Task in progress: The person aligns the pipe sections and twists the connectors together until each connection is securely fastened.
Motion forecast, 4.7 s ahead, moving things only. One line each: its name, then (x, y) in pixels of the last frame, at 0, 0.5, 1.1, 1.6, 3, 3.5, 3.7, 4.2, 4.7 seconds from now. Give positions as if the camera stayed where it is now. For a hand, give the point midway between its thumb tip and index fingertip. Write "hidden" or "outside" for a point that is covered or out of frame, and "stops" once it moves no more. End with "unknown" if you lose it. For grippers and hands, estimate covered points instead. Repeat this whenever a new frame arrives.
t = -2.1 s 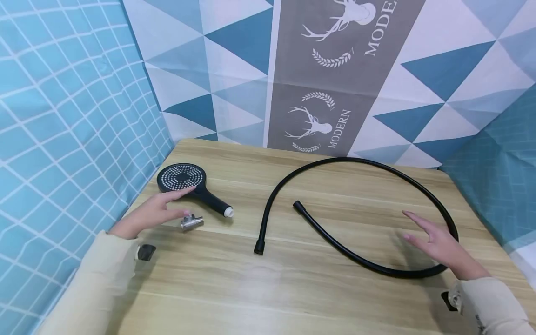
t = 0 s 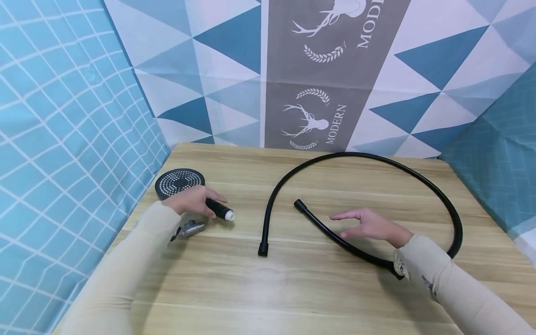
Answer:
black handheld shower head: (188, 185) (188, 185) (191, 188) (190, 189) (165, 192) (162, 188) (162, 187) (160, 186) (162, 182)
left hand: (214, 211) (216, 212) (221, 215) (226, 211) (227, 198) (228, 198) stops
right hand: (333, 229) (313, 220) (286, 230) (273, 240) (258, 247) (259, 250) (259, 251) (258, 252) (253, 241)

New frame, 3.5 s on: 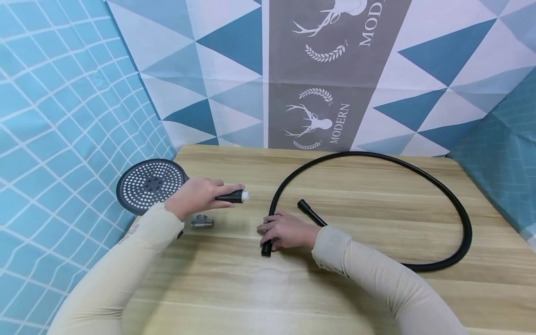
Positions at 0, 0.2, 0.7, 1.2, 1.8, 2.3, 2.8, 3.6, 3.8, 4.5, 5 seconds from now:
black handheld shower head: (165, 189) (164, 188) (163, 187) (164, 183) (162, 179) (159, 170) (153, 170) (144, 171) stops
black shower hose: (442, 188) (443, 187) (441, 188) (445, 188) (449, 189) (451, 188) (452, 189) (451, 191) (450, 191) (458, 191) (461, 194)
left hand: (231, 198) (231, 197) (231, 199) (233, 199) (235, 195) (234, 190) (232, 187) (224, 186) stops
right hand: (261, 250) (262, 251) (261, 252) (255, 241) (258, 204) (255, 195) (253, 196) (256, 196) (256, 197) (248, 199) (245, 195)

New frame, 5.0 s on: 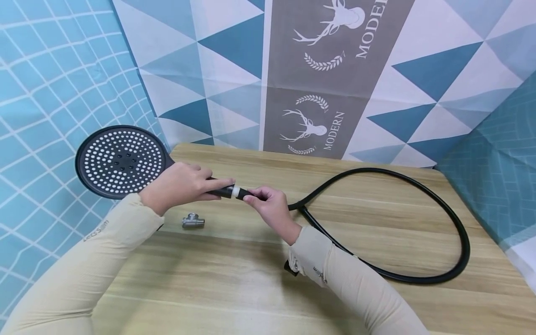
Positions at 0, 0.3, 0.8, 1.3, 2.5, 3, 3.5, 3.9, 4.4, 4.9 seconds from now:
black shower hose: (444, 204) (443, 206) (446, 207) (444, 207) (447, 210) (446, 213) (445, 213) (445, 211) (446, 212) (448, 214)
right hand: (240, 195) (237, 196) (237, 197) (235, 199) stops

